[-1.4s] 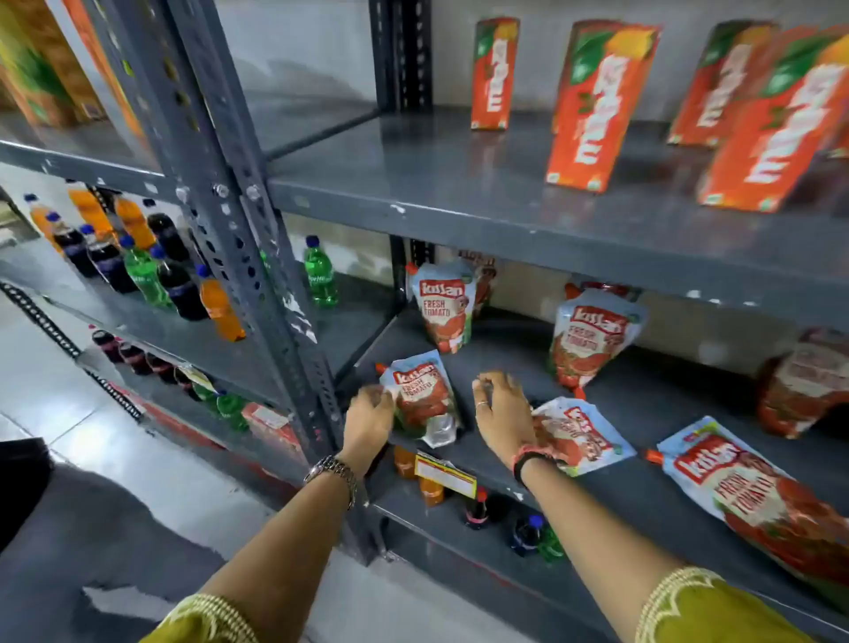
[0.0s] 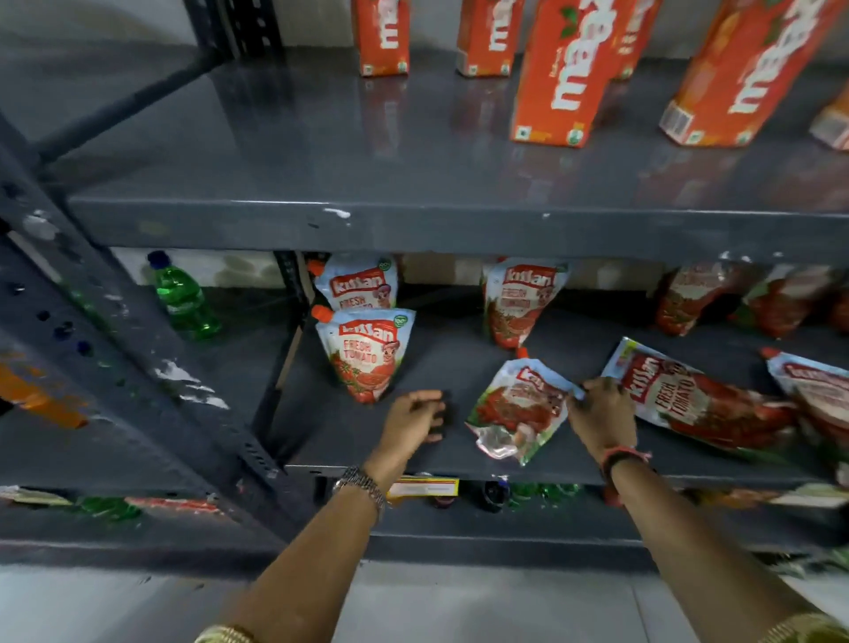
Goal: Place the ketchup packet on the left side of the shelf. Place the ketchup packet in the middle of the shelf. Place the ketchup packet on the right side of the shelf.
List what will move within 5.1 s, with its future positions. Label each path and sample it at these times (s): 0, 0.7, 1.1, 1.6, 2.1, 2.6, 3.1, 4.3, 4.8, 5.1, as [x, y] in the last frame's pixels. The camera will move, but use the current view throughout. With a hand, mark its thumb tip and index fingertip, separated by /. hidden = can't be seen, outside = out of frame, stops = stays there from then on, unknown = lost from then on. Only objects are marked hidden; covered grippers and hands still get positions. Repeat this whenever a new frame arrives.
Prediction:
small Kissan ketchup pouch: [520, 408] [540, 347] [523, 357] stops
large Kissan ketchup pouch: [690, 400] [690, 400] [714, 398] [673, 400] [763, 342] stops
large Kissan ketchup pouch: [819, 400] [819, 400] [819, 400] [819, 400] [819, 400] [820, 420] outside outside stops
left hand: [434, 403]/[440, 397] [507, 342]/[506, 334] [506, 398]/[508, 394] [674, 409]/[664, 405] [704, 329]/[697, 326] [819, 399]/[803, 408] outside outside outside outside
right hand: [570, 398]/[573, 402] [568, 362]/[574, 353] [615, 357]/[603, 356] [686, 388]/[685, 397] [777, 345]/[769, 342] outside outside outside outside outside

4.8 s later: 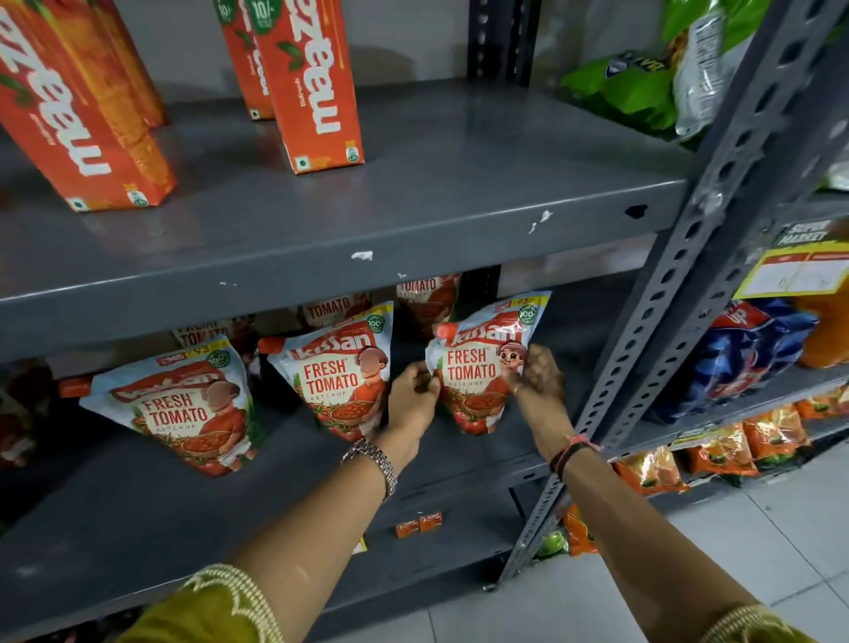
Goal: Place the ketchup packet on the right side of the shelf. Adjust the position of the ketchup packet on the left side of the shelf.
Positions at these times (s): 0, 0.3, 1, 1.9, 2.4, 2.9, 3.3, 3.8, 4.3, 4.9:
large Kissan ketchup pouch: [183, 411] [183, 411] [183, 411] [183, 411] [186, 410] [215, 389] [215, 389] [215, 389] [215, 389] hidden
large Kissan ketchup pouch: [480, 365] [478, 359] [483, 337] [483, 337] [483, 337] [483, 337] [483, 337] hidden hidden hidden
left hand: [435, 382]/[437, 368] [456, 413]/[456, 381] [378, 448]/[388, 430] [275, 415]/[301, 414] [110, 424]/[175, 405] [97, 439]/[153, 430] outside outside outside outside
right hand: [503, 372]/[511, 353] [494, 371]/[497, 357] [447, 416]/[441, 396] [382, 410]/[369, 413] [216, 451]/[228, 394] [251, 442]/[249, 444] [22, 535]/[21, 515] outside outside outside

